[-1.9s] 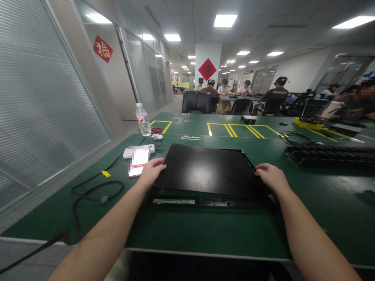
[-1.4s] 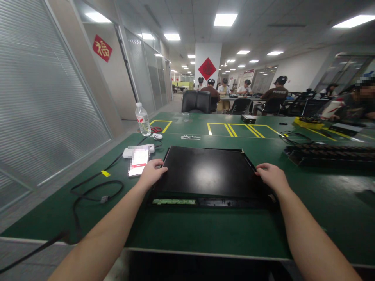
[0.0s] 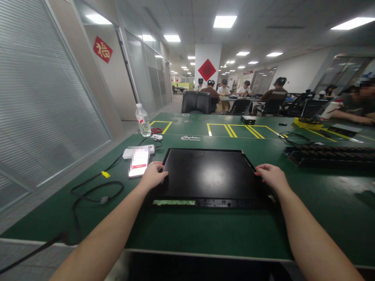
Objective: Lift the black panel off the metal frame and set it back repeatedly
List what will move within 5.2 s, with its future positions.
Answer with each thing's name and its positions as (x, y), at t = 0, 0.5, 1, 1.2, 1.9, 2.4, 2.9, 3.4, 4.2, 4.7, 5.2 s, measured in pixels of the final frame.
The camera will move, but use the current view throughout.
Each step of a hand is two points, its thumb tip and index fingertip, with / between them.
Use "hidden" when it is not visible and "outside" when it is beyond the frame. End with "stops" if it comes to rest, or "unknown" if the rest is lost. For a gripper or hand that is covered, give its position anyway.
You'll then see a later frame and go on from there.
left hand: (167, 172)/(166, 172) (167, 173)/(166, 172) (166, 173)/(166, 172) (166, 173)/(166, 172) (168, 173)/(167, 167) (166, 171)/(167, 165) (162, 171)/(161, 164) (162, 171)/(162, 172) (165, 164)/(164, 157) stops

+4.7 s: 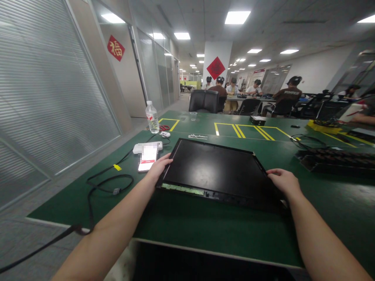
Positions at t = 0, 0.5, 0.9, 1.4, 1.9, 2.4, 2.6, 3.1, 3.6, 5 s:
left hand: (172, 161)/(171, 154) (172, 163)/(171, 155) (171, 163)/(171, 155) (172, 164)/(171, 156) (175, 163)/(175, 161) (175, 162)/(176, 160) (174, 160)/(178, 163) (176, 162)/(166, 152) (177, 160)/(173, 155) (176, 156)/(176, 156)

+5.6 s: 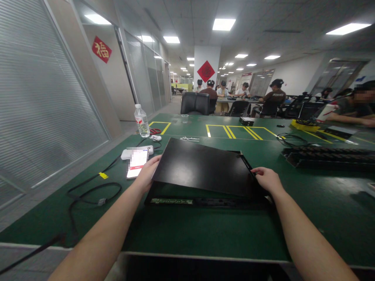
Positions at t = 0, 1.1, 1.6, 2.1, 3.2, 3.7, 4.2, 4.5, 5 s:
black flat panel: (206, 166) (205, 164) (204, 163) (206, 159) hidden (274, 154) (276, 156) (275, 157) (273, 158)
left hand: (167, 161)/(167, 157) (164, 162)/(167, 152) (164, 162)/(166, 152) (148, 156)/(151, 151) (169, 166)/(171, 162) (172, 176)/(173, 170) (173, 177)/(174, 171) stops
right hand: (258, 177)/(252, 173) (254, 171)/(251, 170) (252, 168)/(250, 170) (258, 161)/(253, 157) unknown

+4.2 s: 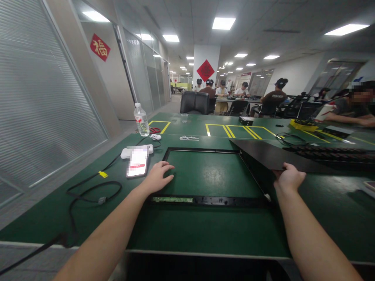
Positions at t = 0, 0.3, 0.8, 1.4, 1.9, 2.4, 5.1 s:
black flat panel: (275, 155) (274, 155) (272, 157) (271, 157) (271, 157) (271, 157) (198, 162)
right hand: (281, 165)/(295, 165) (279, 166)/(292, 167) (277, 168)/(289, 169) (274, 168)/(286, 170) (273, 169)/(282, 169) (273, 169)/(282, 169) (248, 170)/(246, 165)

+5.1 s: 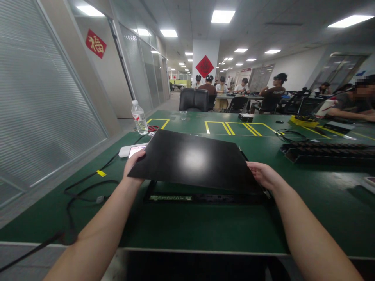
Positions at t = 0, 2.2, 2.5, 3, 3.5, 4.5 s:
black flat panel: (196, 160) (204, 165) stops
left hand: (147, 153)/(149, 148) (162, 159)/(160, 154) (162, 159)/(161, 155) (162, 159)/(161, 156) (162, 159)/(162, 156) (164, 161)/(163, 158)
right hand: (247, 167)/(245, 162) (256, 166)/(256, 165) (257, 166)/(255, 166) (256, 167)/(254, 166) (255, 169)/(253, 169) (255, 168)/(253, 170)

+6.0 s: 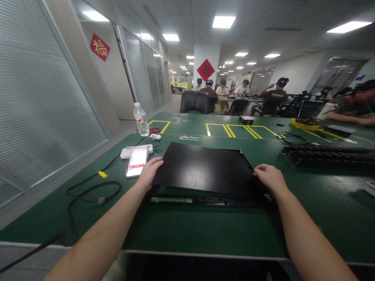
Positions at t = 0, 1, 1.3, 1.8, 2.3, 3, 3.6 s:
left hand: (164, 162)/(165, 159) (164, 162)/(165, 159) (165, 161)/(164, 158) (164, 166)/(166, 165) (164, 170)/(165, 171) stops

